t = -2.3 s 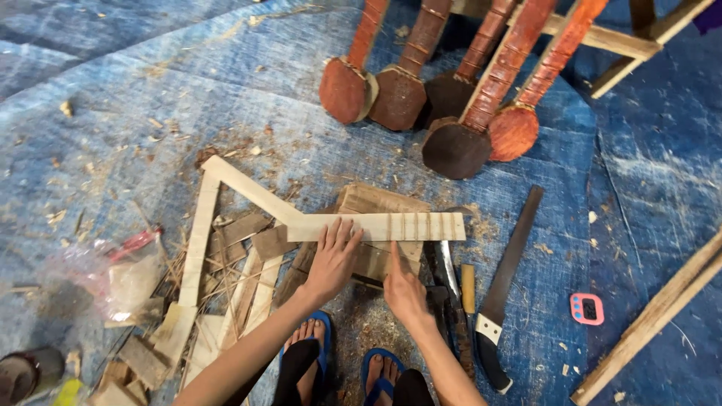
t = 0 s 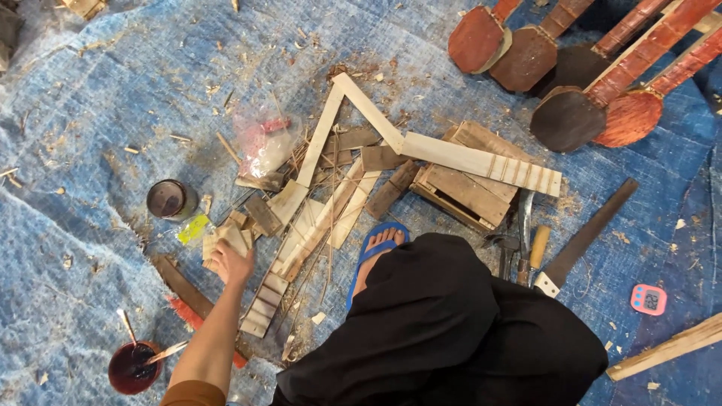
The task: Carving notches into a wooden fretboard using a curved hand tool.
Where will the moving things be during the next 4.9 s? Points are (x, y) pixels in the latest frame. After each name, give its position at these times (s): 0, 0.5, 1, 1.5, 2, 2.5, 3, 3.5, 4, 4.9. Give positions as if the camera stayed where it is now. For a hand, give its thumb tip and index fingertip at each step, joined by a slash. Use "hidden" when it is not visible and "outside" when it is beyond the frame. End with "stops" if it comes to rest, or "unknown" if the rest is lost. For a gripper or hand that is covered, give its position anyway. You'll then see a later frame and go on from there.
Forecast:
flat pale rectangular wood offcut: (287, 204) (287, 204) (287, 204) (292, 203) (375, 142) (463, 150) (478, 161) (532, 152) (454, 170) (315, 195)
small pale wood block: (229, 240) (215, 257) stops
left hand: (250, 249)/(223, 242) (257, 248)/(233, 226) (266, 225)/(250, 205) (301, 217)/(283, 196) (375, 155)/(383, 128) (471, 158)/(481, 139) (457, 138)/(464, 125) (439, 162)/(440, 131) (317, 272)/(307, 258) (304, 274)/(282, 260)

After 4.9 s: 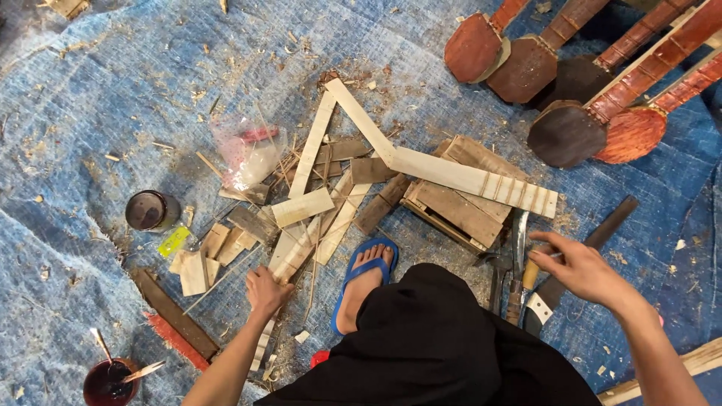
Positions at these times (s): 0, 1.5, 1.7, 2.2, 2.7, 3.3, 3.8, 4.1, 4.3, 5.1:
pale wooden fretboard with darker frets: (274, 291) (585, 22) (694, 75) (643, 86) (627, 119) (615, 133) (596, 139) (577, 140) (564, 141) (549, 143)
left hand: (289, 286)/(266, 272) (521, 118)/(624, 71) (575, 112)/(595, 55) (561, 130)/(568, 123) (572, 140)/(560, 143) (567, 134)/(566, 135) (560, 131)/(560, 132) (555, 130)/(555, 132) (554, 129)/(555, 129) (540, 137)/(557, 127)
right hand: (532, 253)/(530, 238) (533, 170)/(586, 120) (544, 147)/(575, 149) (564, 152)/(575, 141) (580, 148)/(567, 144) (582, 152)/(568, 160) (585, 152)/(580, 148) (578, 159)/(573, 153) (580, 159)/(570, 156) (597, 156)/(585, 172)

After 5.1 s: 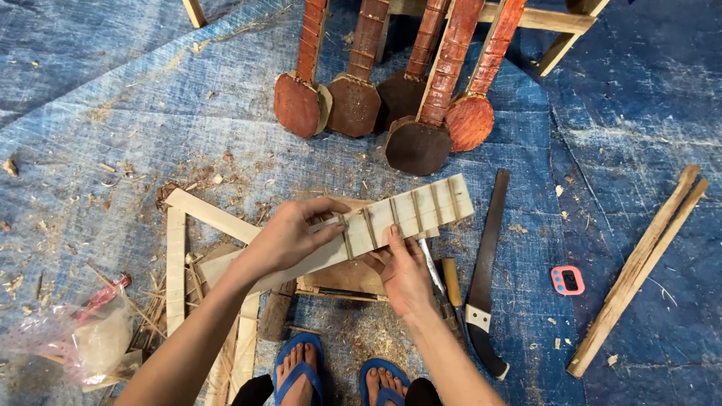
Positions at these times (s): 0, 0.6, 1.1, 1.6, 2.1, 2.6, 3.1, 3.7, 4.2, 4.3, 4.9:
narrow pale wooden fretboard: (429, 231) (362, 218) (352, 213) (351, 223) (360, 220) (356, 220) (344, 216) (364, 215) (361, 214) (353, 219) (356, 220)
pale wooden fretboard with darker frets: (341, 239) (350, 246) (347, 241) (344, 249) (340, 264) stops
left hand: (334, 233)/(347, 214) (303, 251)/(311, 208) (293, 239)/(292, 207) (289, 240)/(290, 204) (292, 221)/(280, 190) (273, 220)/(273, 217) (256, 202)/(261, 200) (263, 198)/(272, 195) (275, 208)/(279, 209) (277, 208)/(278, 209) (278, 249)/(266, 229)
right hand: (392, 225)/(393, 241) (397, 247)/(395, 243) (417, 231)/(436, 212) (407, 256)/(434, 243) (409, 266)/(436, 251) (440, 233)/(442, 229) (438, 242)/(440, 235) (465, 225)/(451, 236) (455, 242)/(449, 241) (456, 250)/(452, 246) (438, 265)/(437, 265)

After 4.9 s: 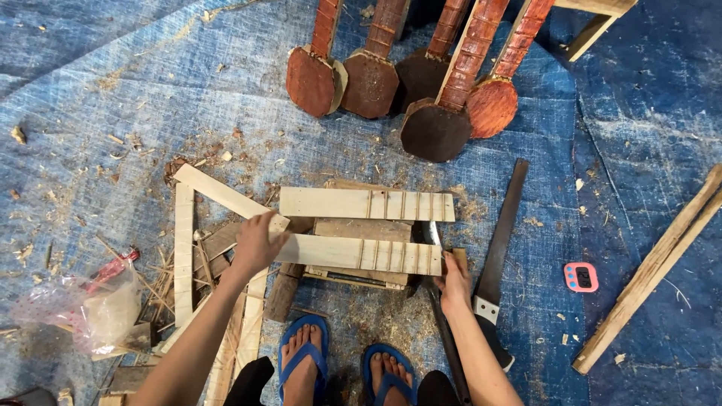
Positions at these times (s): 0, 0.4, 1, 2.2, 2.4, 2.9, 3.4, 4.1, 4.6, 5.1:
narrow pale wooden fretboard: (367, 204) (367, 204) (367, 204) (365, 202) (367, 197) (365, 203) (362, 207) (362, 206) (362, 203) (350, 190)
pale wooden fretboard with darker frets: (350, 253) (352, 254) (356, 241) (360, 233) (363, 229) (357, 235) (354, 241) (355, 235) (358, 233) (374, 235)
curved billhook knife: (435, 237) (435, 237) (435, 237) (435, 237) (435, 237) (435, 237) (435, 237) (435, 237) (435, 237) (469, 267)
left hand: (285, 231)/(273, 210) (289, 240)/(276, 237) (268, 209)/(264, 208) (275, 205)/(276, 203) (270, 193)/(271, 189) (276, 206)/(275, 203) (273, 208)/(274, 205) (277, 204)/(277, 202) (284, 197)/(281, 204) (267, 177)/(261, 185)
right hand: (448, 254)/(447, 254) (433, 250)/(443, 254) (447, 239)/(454, 244) (454, 218)/(456, 215) (464, 216)/(466, 211) (452, 225)/(455, 219) (444, 227)/(452, 229) (447, 223)/(448, 222) (449, 220)/(454, 218) (447, 307)/(455, 300)

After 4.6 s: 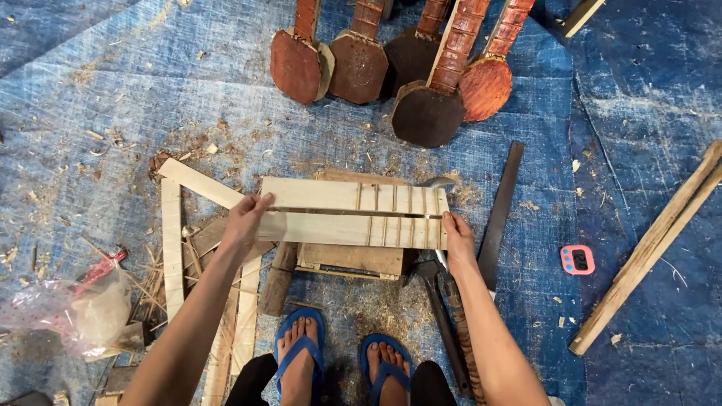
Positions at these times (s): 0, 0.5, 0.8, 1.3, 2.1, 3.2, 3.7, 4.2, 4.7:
narrow pale wooden fretboard: (354, 197) (340, 188) (332, 184) (323, 192) (337, 216) (319, 210) (320, 212) (321, 210) (312, 216)
curved billhook knife: (441, 258) (448, 258) (445, 262) (460, 247) (380, 223) (379, 218) (382, 220) (385, 215) (365, 220)
left hand: (273, 194)/(271, 201) (249, 177)/(243, 186) (245, 183)/(240, 188) (264, 202)/(237, 150) (315, 249)/(274, 180) (288, 238)/(249, 172) (288, 235)/(252, 171) (287, 231)/(235, 163) (283, 228)/(242, 201)
right hand: (444, 212)/(449, 210) (444, 300)/(452, 292) (449, 303)/(466, 294) (465, 298)/(469, 299) (415, 298)/(421, 290) (407, 286)/(414, 277) (403, 284)/(411, 278) (410, 279)/(419, 272) (404, 286)/(413, 279)

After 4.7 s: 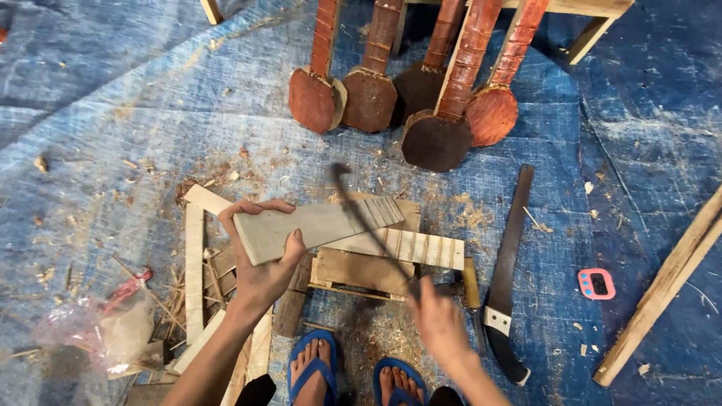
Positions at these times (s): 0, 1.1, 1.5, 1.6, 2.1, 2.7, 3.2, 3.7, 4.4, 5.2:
narrow pale wooden fretboard: (322, 224) (284, 227) (246, 256) (213, 272) (220, 219) (275, 226) (232, 221) (196, 248) (199, 251) (183, 251)
curved billhook knife: (373, 233) (333, 235) (324, 236) (363, 222) (361, 246) (473, 242) (454, 214) (314, 247) (314, 244) (332, 235)
left hand: (295, 236)/(259, 211) (270, 220)/(261, 205) (242, 245)/(224, 223) (197, 267)/(183, 234) (117, 212)/(150, 175) (163, 195)/(196, 165) (150, 215)/(185, 171) (126, 245)/(142, 226) (113, 257)/(138, 227) (80, 259)/(115, 230)
right hand: (414, 298)/(422, 291) (387, 306)/(396, 290) (385, 312)/(392, 283) (401, 294)/(409, 281) (398, 307)/(403, 301) (470, 295)/(477, 299) (446, 280)/(448, 280) (379, 321)/(382, 307) (376, 325)/(382, 316) (383, 323)/(387, 315)

